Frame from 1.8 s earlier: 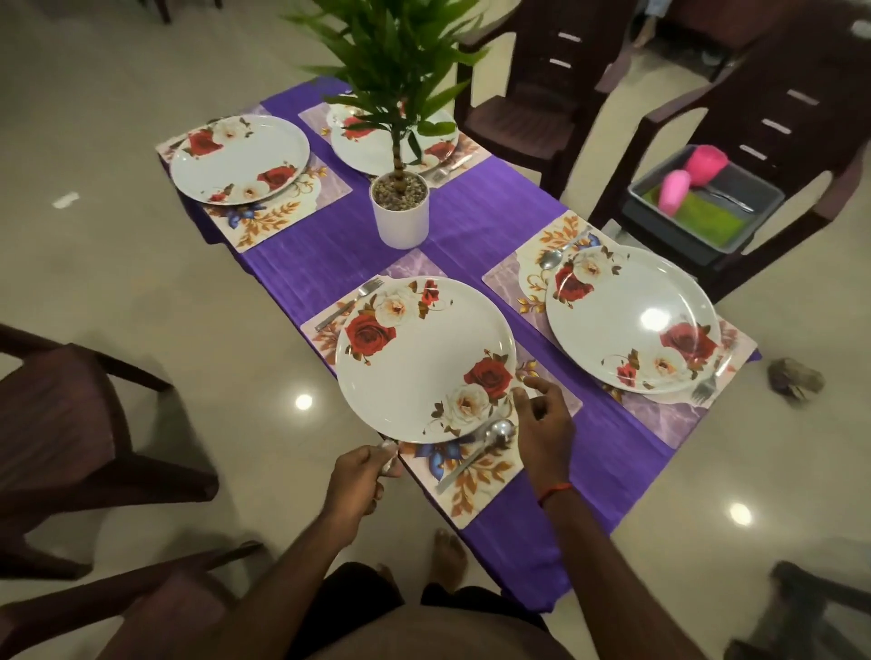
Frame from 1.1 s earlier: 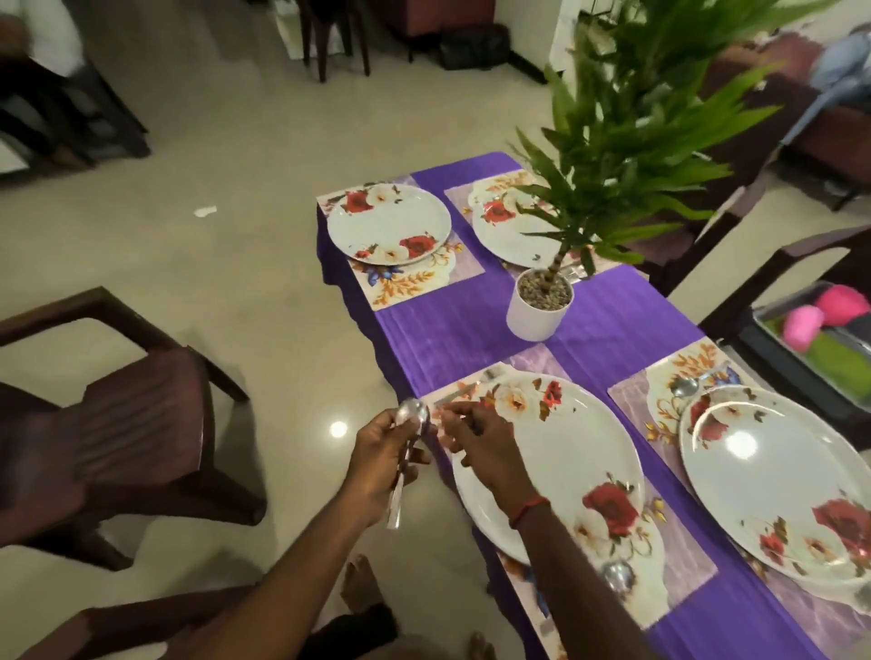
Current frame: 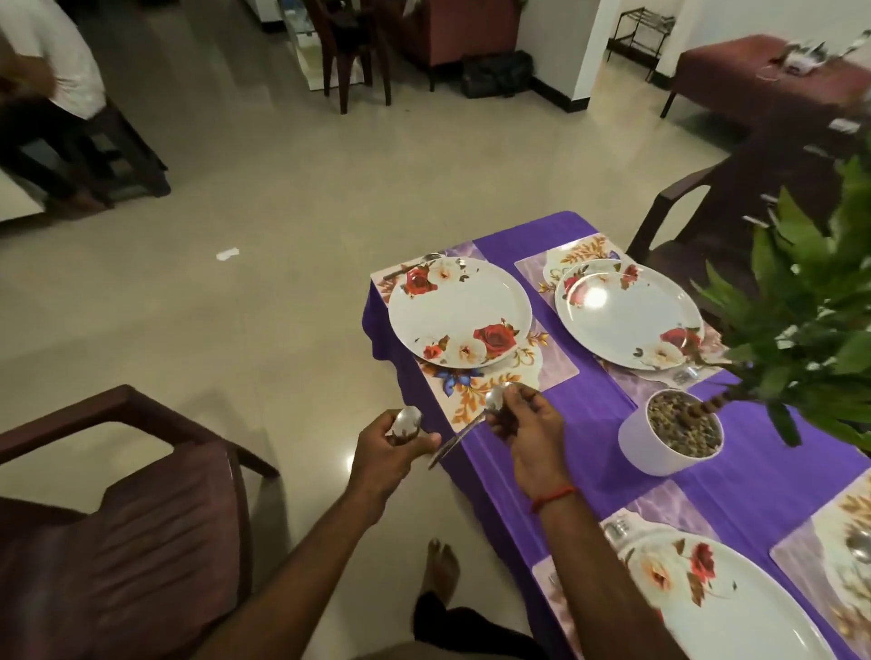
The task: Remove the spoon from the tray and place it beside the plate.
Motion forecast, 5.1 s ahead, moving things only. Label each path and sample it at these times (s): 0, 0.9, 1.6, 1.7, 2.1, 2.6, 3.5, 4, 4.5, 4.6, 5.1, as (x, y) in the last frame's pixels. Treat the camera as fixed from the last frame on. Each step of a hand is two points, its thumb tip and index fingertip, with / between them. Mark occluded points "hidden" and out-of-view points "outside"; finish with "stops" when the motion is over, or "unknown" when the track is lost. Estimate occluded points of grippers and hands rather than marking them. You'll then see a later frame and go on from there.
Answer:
steel spoon: (467, 426) (484, 388) (482, 386) (481, 385) (487, 380) stops
steel spoon: (401, 431) (426, 394) (424, 390) (422, 389) (414, 366) (375, 315) (310, 212) (322, 170) (341, 132) (344, 124) (372, 117)
left hand: (440, 436)/(424, 424) (451, 405)/(443, 403) (448, 400)/(435, 400) (447, 399)/(433, 401) (434, 362)/(429, 378) (386, 284)/(403, 299) (307, 210)/(314, 218) (318, 172)/(318, 176) (340, 130)/(340, 139) (343, 121)/(342, 129) (374, 110)/(375, 119)
right hand: (508, 389)/(503, 385) (507, 373)/(517, 365) (506, 371)/(517, 363) (506, 369)/(516, 362) (522, 367)/(540, 361) (417, 260)/(417, 258) (308, 201)/(314, 197) (317, 160)/(326, 165) (348, 125)/(345, 131) (352, 116)/(349, 128) (384, 108)/(381, 116)

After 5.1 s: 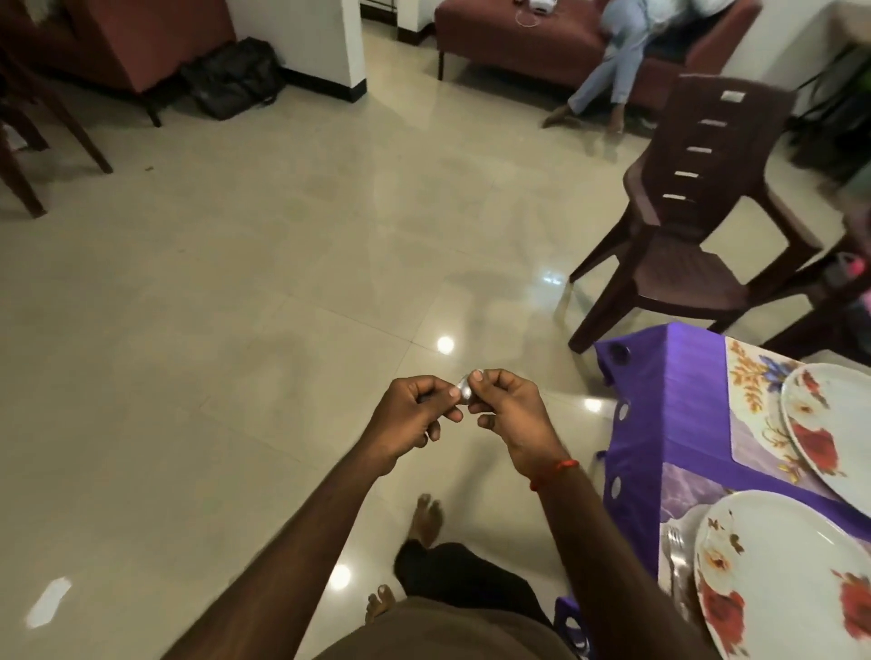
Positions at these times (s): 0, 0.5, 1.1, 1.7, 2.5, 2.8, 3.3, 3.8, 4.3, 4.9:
steel spoon: (455, 400) (481, 298) (531, 241) (581, 195) (709, 207) (749, 221) (803, 250) (797, 303) (778, 352) (784, 363)
left hand: (455, 389)/(460, 401) (476, 305)/(477, 309) (524, 250)/(524, 256) (574, 217)/(570, 224) (690, 235)/(684, 238) (725, 245)/(710, 247) (765, 271)/(760, 269) (756, 313)/(763, 312) (751, 346)/(757, 344) (758, 356)/(767, 349)
right hand: (472, 374)/(465, 387) (510, 283)/(505, 287) (565, 243)/(563, 247) (617, 222)/(617, 223) (733, 241)/(736, 244) (763, 270)/(766, 268) (811, 310)/(810, 313) (800, 364)/(795, 368) (769, 389)/(764, 412) (768, 398)/(771, 418)

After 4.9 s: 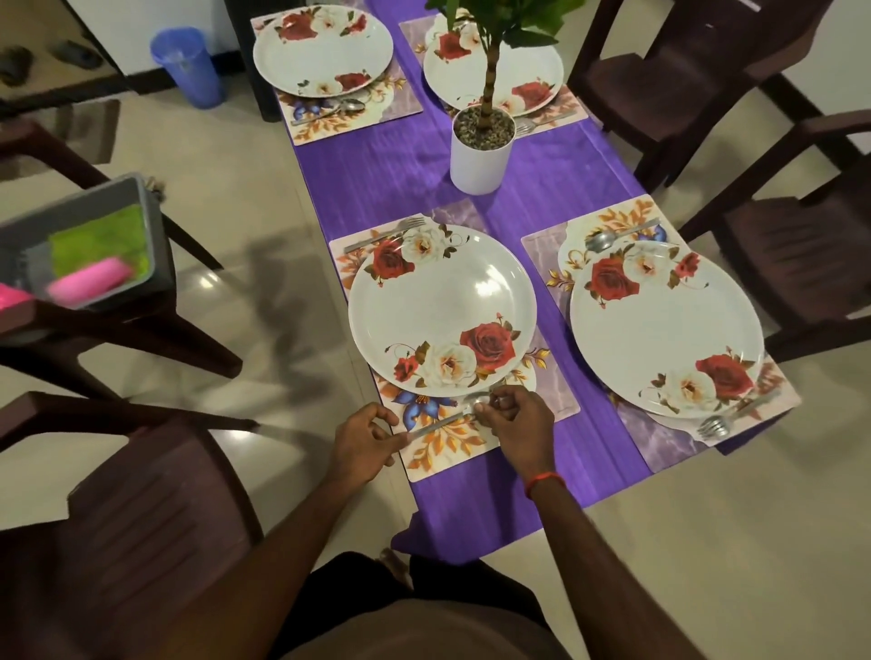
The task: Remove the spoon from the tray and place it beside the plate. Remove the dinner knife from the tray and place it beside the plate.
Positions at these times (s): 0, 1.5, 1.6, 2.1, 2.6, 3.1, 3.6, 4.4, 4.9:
steel spoon: (446, 420) (378, 405) (378, 405) hidden hidden hidden hidden hidden hidden
left hand: (413, 434)/(392, 428) (190, 335)/(165, 282) (171, 327)/(143, 276) (90, 238)/(70, 212) (46, 184)/(25, 177) outside outside outside outside
right hand: (477, 407)/(492, 393) (190, 321)/(212, 267) (163, 313)/(191, 262) (110, 233)/(113, 186) (72, 204)/(71, 172) (9, 193)/outside outside (8, 269)/outside (19, 275)/(24, 284)

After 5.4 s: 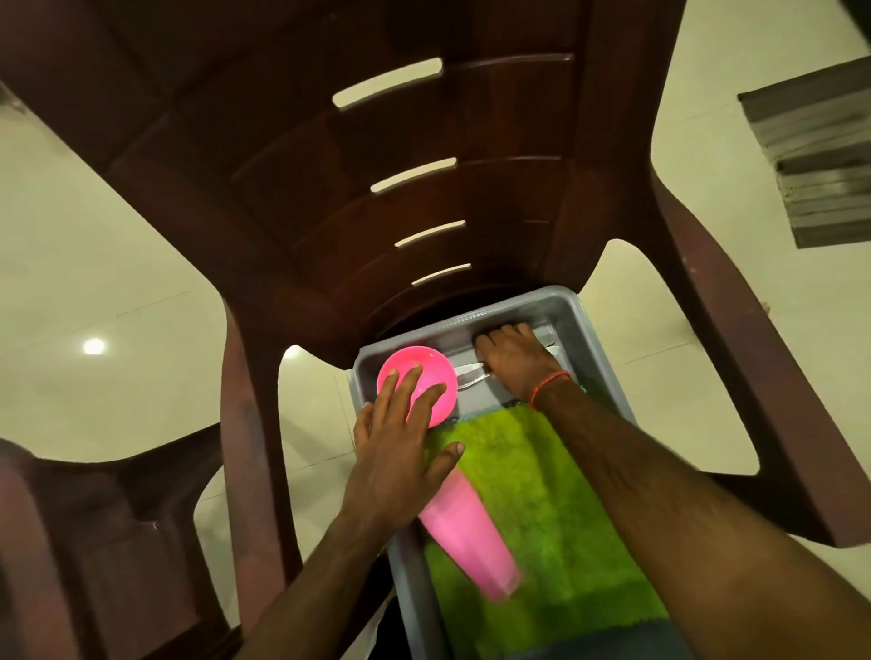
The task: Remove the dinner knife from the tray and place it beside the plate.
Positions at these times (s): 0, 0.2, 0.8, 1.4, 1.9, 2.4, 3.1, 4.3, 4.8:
bunch of steel dinner knives: (498, 363) (501, 366) (509, 359) (539, 617) outside hidden hidden hidden hidden
left hand: (461, 442)/(440, 384) (461, 443)/(443, 392) (484, 462)/(471, 425) (520, 527)/(506, 542) outside unknown
right hand: (504, 366)/(495, 356) (503, 362)/(502, 357) (517, 374)/(516, 358) (515, 555)/(523, 590) outside unknown

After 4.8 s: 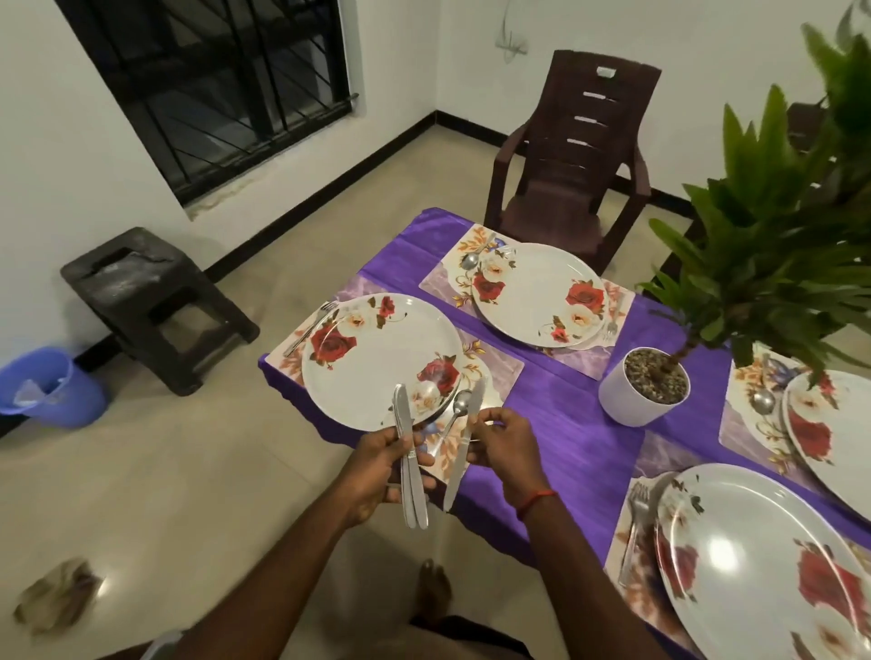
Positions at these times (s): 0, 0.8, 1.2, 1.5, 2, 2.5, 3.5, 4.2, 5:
bunch of steel dinner knives: (410, 456) (404, 423) (402, 431) (399, 431) (398, 437) (396, 418) (207, 327) (142, 264) (146, 194)
steel dinner knife: (464, 444) (477, 433) (471, 437) (472, 436) (476, 425) stops
steel dinner knife: hidden hidden hidden hidden hidden hidden hidden (158, 264) (153, 192)
left hand: (415, 434)/(426, 436) (403, 407)/(413, 410) (403, 414)/(412, 415) (401, 415)/(410, 415) (402, 428)/(409, 423) (397, 413)/(406, 406) (217, 321)/(223, 320) (151, 256)/(156, 257) (148, 189)/(159, 190)
right hand: (474, 422)/(477, 421) (471, 432)/(482, 405) (467, 434)/(486, 408) (470, 432)/(487, 407) (476, 422)/(501, 392) (415, 379)/(414, 372) (221, 297)/(214, 298) (160, 239)/(161, 241) (151, 173)/(156, 169)

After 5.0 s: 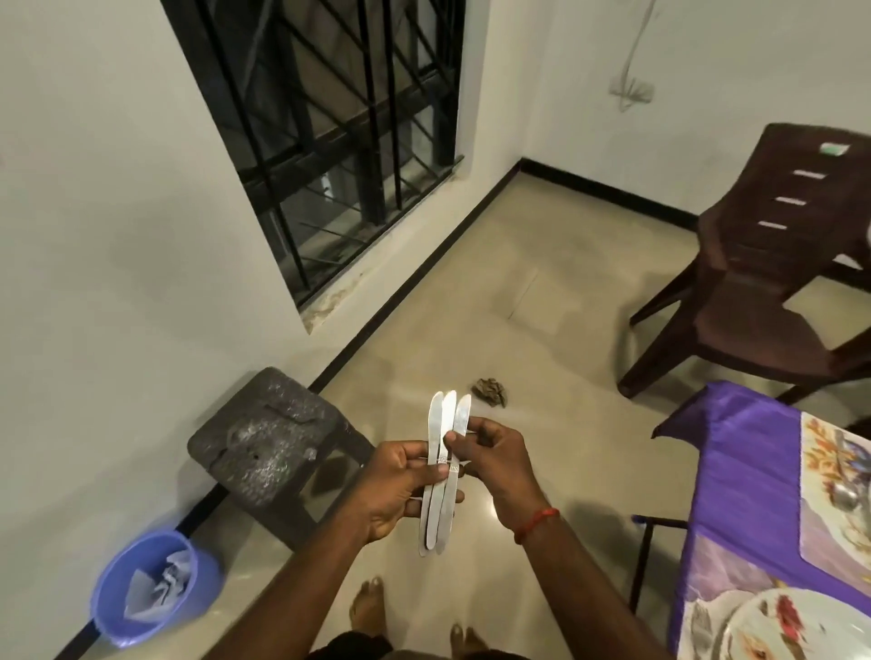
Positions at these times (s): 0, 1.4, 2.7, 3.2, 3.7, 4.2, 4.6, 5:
bunch of steel dinner knives: (437, 471) (587, 326) (750, 334) (808, 375) (828, 402) (828, 400) (849, 389) outside
steel dinner knife: (453, 472) (651, 338) (806, 390) (816, 440) (820, 466) (818, 460) (826, 454) (826, 454)
left hand: (445, 469)/(449, 457) (612, 329)/(603, 334) (765, 353)/(763, 355) (808, 397)/(800, 394) (821, 425)/(812, 414) (821, 421)/(809, 411) (848, 397)/(833, 400) outside
right hand: (446, 439)/(447, 426) (686, 339)/(712, 332) (839, 424)/(854, 434) (824, 489)/(827, 496) (822, 510)/(821, 518) (821, 511)/(818, 516) outside outside

